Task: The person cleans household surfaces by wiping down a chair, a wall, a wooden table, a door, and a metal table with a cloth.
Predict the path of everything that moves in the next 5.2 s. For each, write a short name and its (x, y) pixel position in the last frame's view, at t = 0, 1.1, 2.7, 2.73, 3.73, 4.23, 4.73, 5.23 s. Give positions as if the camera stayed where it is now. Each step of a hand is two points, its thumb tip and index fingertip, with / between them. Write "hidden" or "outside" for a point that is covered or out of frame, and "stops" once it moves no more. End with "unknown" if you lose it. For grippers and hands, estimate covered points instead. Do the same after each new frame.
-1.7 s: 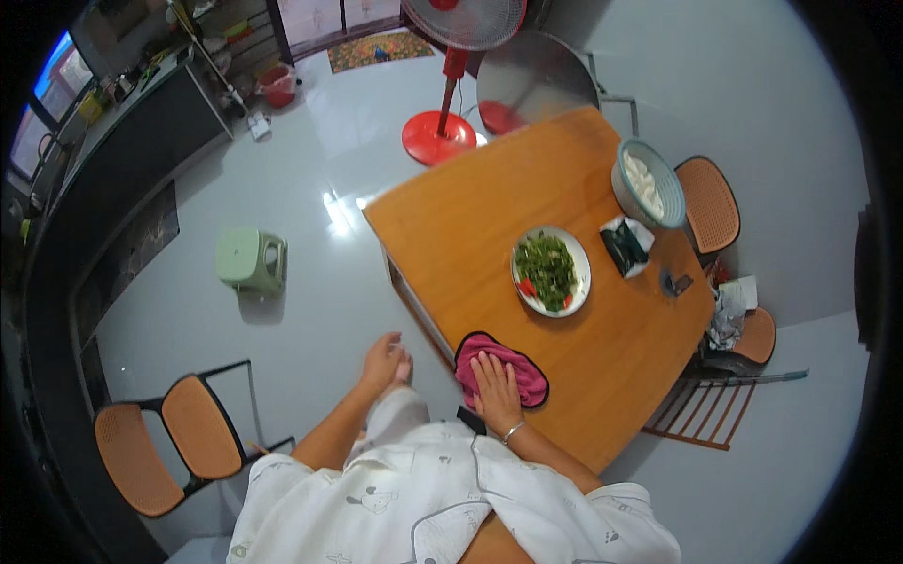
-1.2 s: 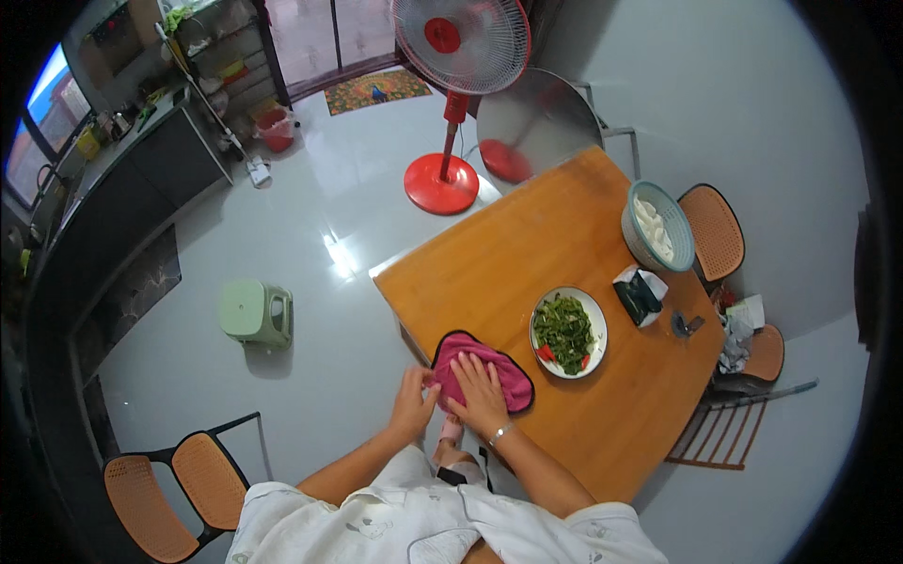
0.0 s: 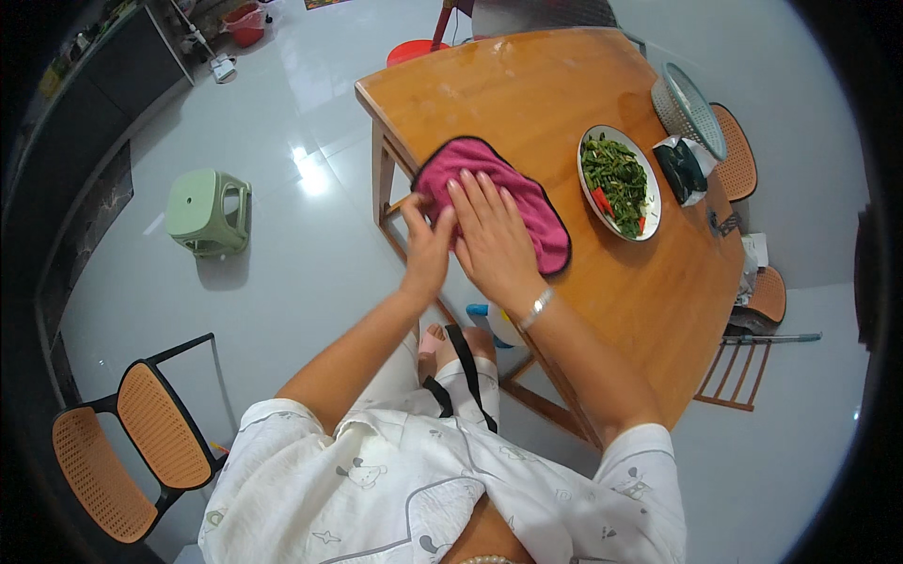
pink and gray cleaning cloth: (491, 202) (511, 306) (524, 349) (528, 354) (574, 449) (671, 417) (639, 398) (545, 306)
left hand: (447, 209)/(425, 194) (507, 330)/(520, 304) (499, 369)/(531, 345) (503, 373)/(536, 350) (545, 405)/(565, 386) (540, 414)/(552, 398) (546, 416)/(567, 395) (510, 332)/(518, 316)
right hand: (460, 234)/(457, 184) (500, 345)/(509, 321) (537, 382)/(538, 369) (541, 386)/(543, 372) (631, 415)/(622, 401) (679, 415)/(685, 399) (609, 394)/(616, 371) (507, 328)/(508, 287)

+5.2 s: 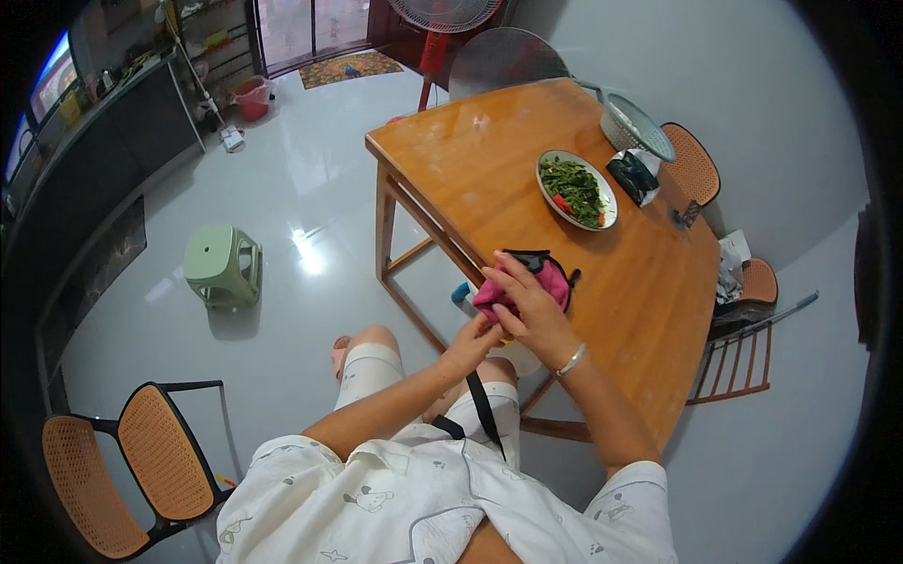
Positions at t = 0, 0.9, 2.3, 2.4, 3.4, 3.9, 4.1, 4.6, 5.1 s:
pink and gray cleaning cloth: (528, 285) (385, 147) (456, 129) (464, 133) (404, 159) (426, 156) (447, 148) (485, 128) (466, 140)
left hand: (505, 329)/(511, 319) (375, 199)/(374, 193) (351, 175)/(354, 176) (361, 175)/(364, 175) (264, 141)/(272, 144) (259, 149)/(272, 147) (269, 130)/(284, 130) (300, 100)/(313, 103) (354, 78)/(363, 81)
right hand: (499, 311)/(495, 273) (372, 152)/(371, 138) (452, 129)/(456, 124) (459, 126)/(465, 127) (392, 160)/(401, 159) (410, 160)/(420, 145) (432, 152)/(445, 137) (477, 128)/(501, 121) (447, 148)/(478, 131)

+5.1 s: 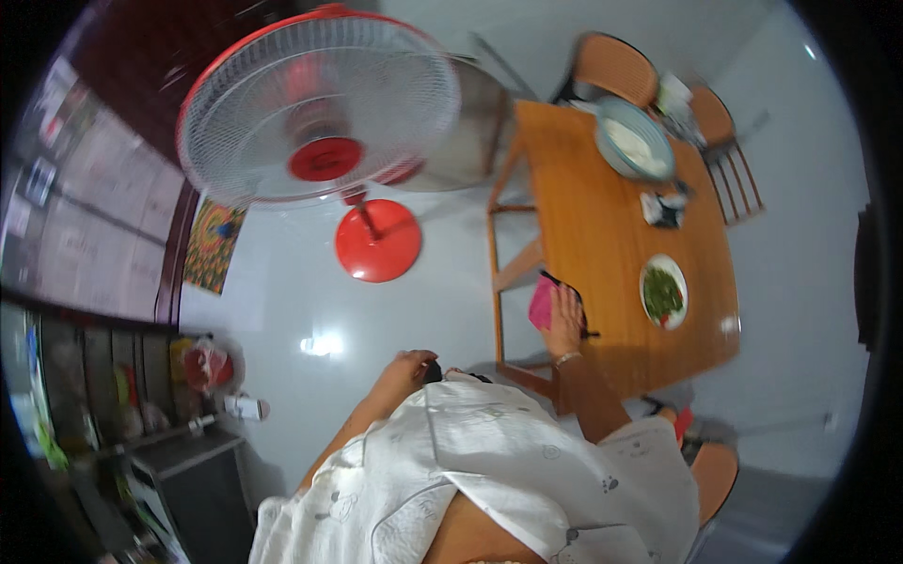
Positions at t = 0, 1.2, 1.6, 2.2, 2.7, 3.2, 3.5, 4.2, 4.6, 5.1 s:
pink and gray cleaning cloth: (555, 305) (541, 183) (544, 225) (333, 278) (241, 257) (206, 215) (162, 192) (151, 108) (167, 55) (176, 28)
left hand: (429, 370)/(434, 358) (416, 311)/(416, 309) (368, 317)/(371, 309) (273, 336)/(277, 331) (222, 271)/(223, 266) (190, 204)/(197, 194) (150, 185)/(155, 173) (137, 108)/(140, 105) (153, 58)/(160, 55) (169, 30)/(168, 28)
right hand: (545, 323)/(556, 288) (544, 195)/(540, 169) (549, 236)/(543, 218) (329, 256)/(335, 272) (237, 250)/(244, 258) (212, 214)/(217, 211) (171, 199)/(176, 193) (161, 92)/(167, 86) (164, 47)/(169, 44) (191, 6)/(191, 3)

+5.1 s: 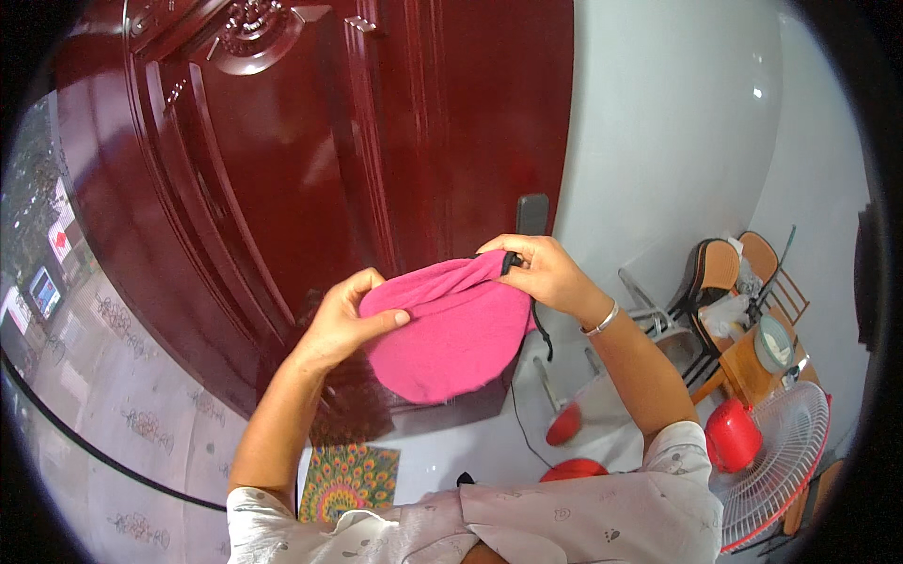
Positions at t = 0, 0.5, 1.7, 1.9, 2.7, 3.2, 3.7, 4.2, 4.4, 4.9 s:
pink and gray cleaning cloth: (446, 324) (388, 188) (439, 102) (439, 134) (427, 164) (482, 162) (487, 177) (410, 2) (386, 47) outside
left hand: (409, 319)/(394, 306) (314, 142)/(310, 142) (408, 126)/(406, 81) (405, 160)/(411, 116) (391, 178)/(402, 143) (451, 192)/(469, 167) (456, 210)/(467, 184) (392, 39)/(378, 8) (362, 82)/(353, 41) outside
right hand: (494, 278)/(477, 264) (495, 118)/(487, 118) (449, 129)/(453, 85) (466, 157)/(456, 121) (435, 176)/(449, 148) (486, 176)/(500, 150) (494, 187)/(502, 160) (423, 17)/outside (405, 46)/(389, 22) outside

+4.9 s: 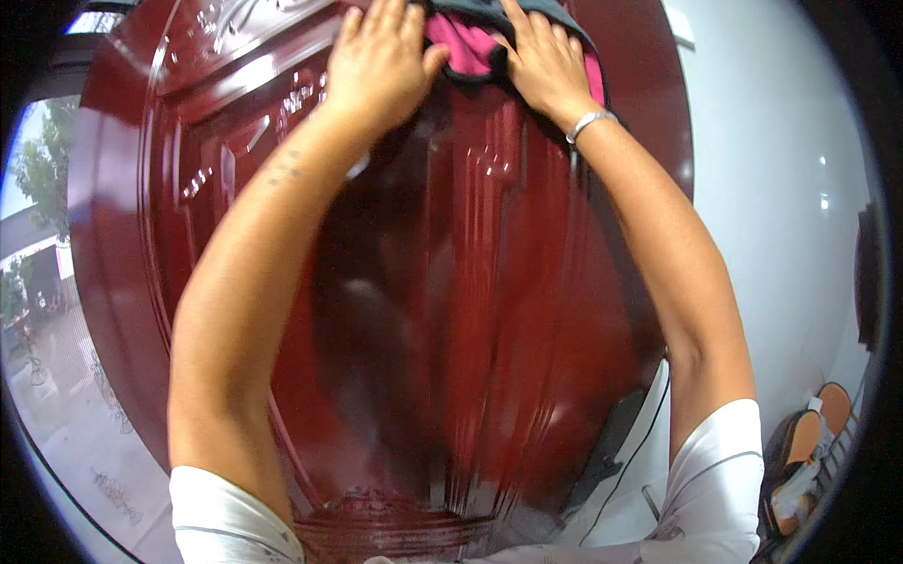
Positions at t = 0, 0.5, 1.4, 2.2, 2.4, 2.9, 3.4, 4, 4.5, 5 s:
pink and gray cleaning cloth: (483, 34) (415, 322) (248, 257) (327, 348) (337, 345) (417, 488) (362, 490) (284, 148) (497, 54) (333, 24)
left hand: (440, 46)/(411, 2) (349, 365)/(349, 315) (280, 391)/(244, 341) (285, 349)/(273, 321) (277, 313)/(277, 257) (420, 527)/(394, 505) (387, 520)/(352, 509) (270, 213)/(230, 153) (462, 66)/(469, 10) (286, 39)/outside
right hand: (508, 43)/outside (435, 374)/(414, 337) (255, 307)/(220, 267) (343, 331)/(292, 293) (344, 308)/(313, 249) (435, 502)/(402, 501) (367, 501)/(336, 503) (293, 160)/(268, 110) (519, 60)/(530, 16) (347, 35)/outside

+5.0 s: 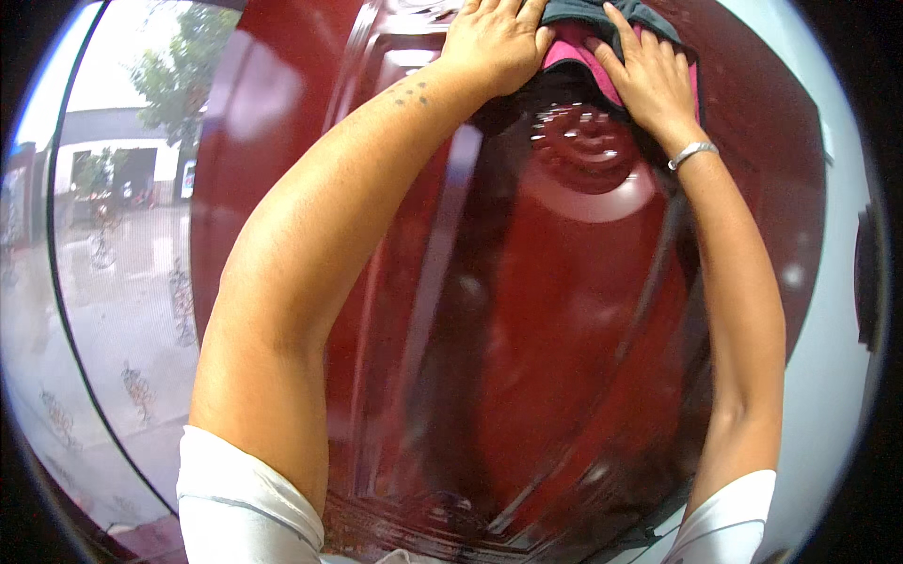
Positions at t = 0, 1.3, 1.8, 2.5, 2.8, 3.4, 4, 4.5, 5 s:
pink and gray cleaning cloth: (595, 35) (361, 136) (360, 135) (316, 224) (307, 375) (299, 285) (268, 139) (270, 123) (273, 106)
left hand: (550, 28)/outside (385, 191)/(353, 135) (384, 195)/(353, 140) (330, 277)/(292, 223) (328, 430)/(289, 393) (306, 335)/(267, 297) (256, 173)/(239, 132) (325, 6)/outside (263, 97)/(245, 68)

